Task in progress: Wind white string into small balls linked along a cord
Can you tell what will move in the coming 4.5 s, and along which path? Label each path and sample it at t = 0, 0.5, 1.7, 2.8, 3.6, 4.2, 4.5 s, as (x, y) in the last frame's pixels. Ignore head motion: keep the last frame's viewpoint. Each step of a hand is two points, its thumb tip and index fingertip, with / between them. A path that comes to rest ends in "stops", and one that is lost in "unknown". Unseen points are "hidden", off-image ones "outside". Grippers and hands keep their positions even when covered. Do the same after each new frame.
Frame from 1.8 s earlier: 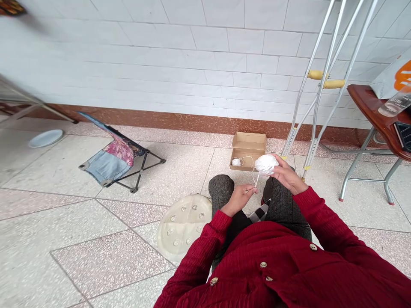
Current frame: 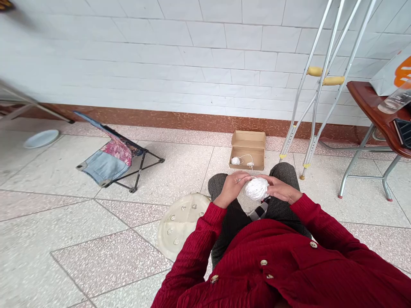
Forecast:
white string ball: (256, 188) (265, 156) (265, 164) (259, 173) (264, 166) (262, 178) (268, 158)
left hand: (251, 177)/(253, 182) (258, 187)/(257, 196) (256, 185)/(256, 193) (253, 180)/(255, 187) (257, 188)/(258, 193) (254, 183)/(256, 188) (258, 187)/(259, 193)
right hand: (263, 192)/(254, 180) (265, 160)/(269, 152) (267, 166)/(267, 159) (267, 181)/(257, 160) (263, 173)/(265, 161) (269, 184)/(261, 168) (267, 163)/(270, 154)

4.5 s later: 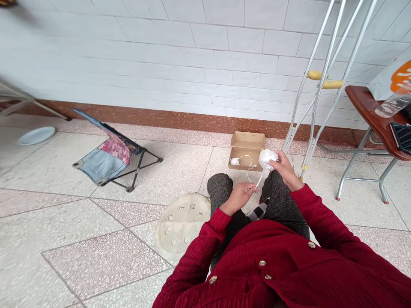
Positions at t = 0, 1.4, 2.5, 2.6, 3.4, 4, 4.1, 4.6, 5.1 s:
white string ball: (268, 158) (269, 157) (263, 164) (260, 173) (259, 186) (262, 170) (256, 182) (259, 176) (268, 155)
left hand: (258, 187)/(258, 194) (259, 189)/(258, 197) (257, 189)/(256, 197) (256, 187)/(256, 191) (253, 173)/(256, 176) (255, 185)/(256, 189) (252, 180)/(254, 182) (252, 179)/(254, 186) (257, 183)/(258, 187)
right hand: (267, 163)/(270, 155) (266, 164)/(273, 154) (264, 173)/(263, 158) (261, 181)/(258, 166) (269, 191)/(255, 175) (259, 176)/(263, 168) (256, 185)/(258, 176) (266, 182)/(257, 165) (273, 156)/(267, 148)

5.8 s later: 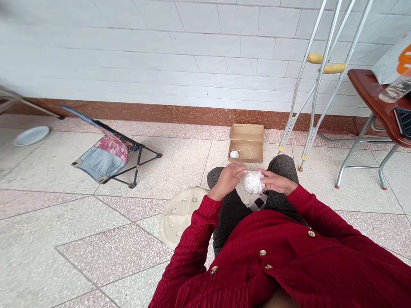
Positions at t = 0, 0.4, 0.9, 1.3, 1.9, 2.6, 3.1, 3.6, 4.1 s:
white string ball: (254, 182) (255, 177) (269, 149) (258, 175) (263, 164) (258, 155) (253, 158) (249, 161) (246, 161)
left hand: (249, 170)/(250, 175) (248, 168)/(251, 169) (262, 180)/(260, 190) (251, 166)/(253, 168) (255, 167)/(257, 173) (258, 169)/(261, 170) (250, 163)/(256, 159) (247, 166)/(255, 161) (249, 164)/(248, 164)
right hand: (259, 183)/(252, 174) (266, 177)/(255, 167) (268, 154)/(270, 142) (260, 178)/(255, 169) (270, 167)/(259, 154) (257, 166)/(260, 146) (255, 169)/(249, 154) (261, 164)/(257, 152) (259, 161)/(261, 166)

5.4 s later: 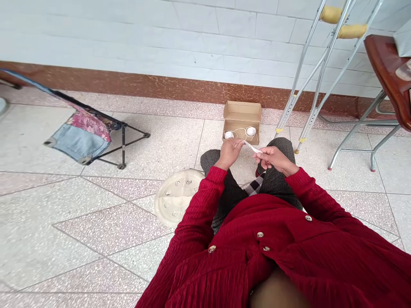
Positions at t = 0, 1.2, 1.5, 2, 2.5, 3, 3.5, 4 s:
small white string coil: (254, 150) (255, 150) (259, 141) (252, 151) (258, 141) (250, 163) (254, 153) (260, 140)
left hand: (245, 141)/(246, 145) (249, 146)/(250, 150) (251, 150)/(252, 156) (249, 150)/(251, 152) (253, 160)/(253, 167) (246, 152)/(247, 156) (249, 159)/(251, 162) (254, 163)/(253, 170)
right hand: (255, 154)/(253, 157) (258, 152)/(253, 154) (258, 144)/(253, 139) (252, 153)/(248, 153) (257, 150)/(252, 137) (251, 175)/(244, 162) (253, 169)/(249, 150) (257, 161)/(254, 138)

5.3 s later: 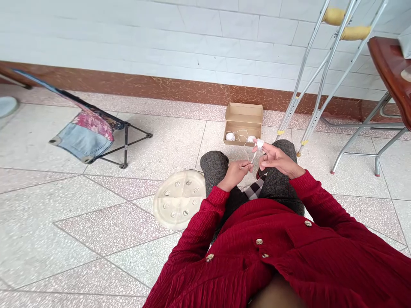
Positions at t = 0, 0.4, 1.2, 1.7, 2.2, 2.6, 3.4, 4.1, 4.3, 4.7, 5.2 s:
small white string coil: (259, 144) (249, 166) (254, 165) (252, 168) (259, 142) (255, 164) (257, 163) (256, 165) (261, 145) (255, 171) (259, 146)
left hand: (253, 164)/(253, 172) (246, 156)/(246, 163) (250, 160)/(251, 167) (249, 161)/(250, 168) (255, 163)/(254, 172) (249, 158)/(249, 165) (252, 161)/(252, 168) (251, 160)/(251, 166) (255, 167)/(254, 176) (250, 160)/(250, 168) (256, 166)/(255, 174)
right hand: (261, 165)/(253, 141) (256, 185)/(244, 167) (262, 185)/(248, 167) (259, 185)/(248, 171) (260, 167)/(253, 140) (262, 182)/(250, 171) (266, 177)/(251, 164) (265, 182)/(250, 167) (262, 167)/(255, 146) (258, 186)/(251, 177) (258, 168)/(253, 149)

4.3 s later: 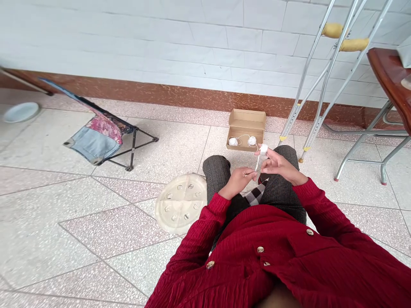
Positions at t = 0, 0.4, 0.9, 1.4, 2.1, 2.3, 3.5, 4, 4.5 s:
small white string coil: (263, 150) (257, 176) (261, 151) (260, 159) (258, 164) (256, 164) (256, 164) (258, 165) (260, 156)
left hand: (257, 172)/(256, 181) (252, 165)/(252, 173) (258, 171)/(257, 179) (255, 167)/(254, 176) (255, 161)/(255, 165) (255, 161)/(258, 159) (255, 162)/(257, 167) (251, 161)/(249, 172) (264, 169)/(262, 178)
right hand: (264, 172)/(257, 151) (260, 192)/(253, 182) (260, 173)/(255, 154) (265, 177)/(254, 161) (259, 169)/(254, 170) (258, 164)/(255, 169) (255, 165)/(255, 163) (261, 162)/(260, 161) (262, 153)/(262, 152)

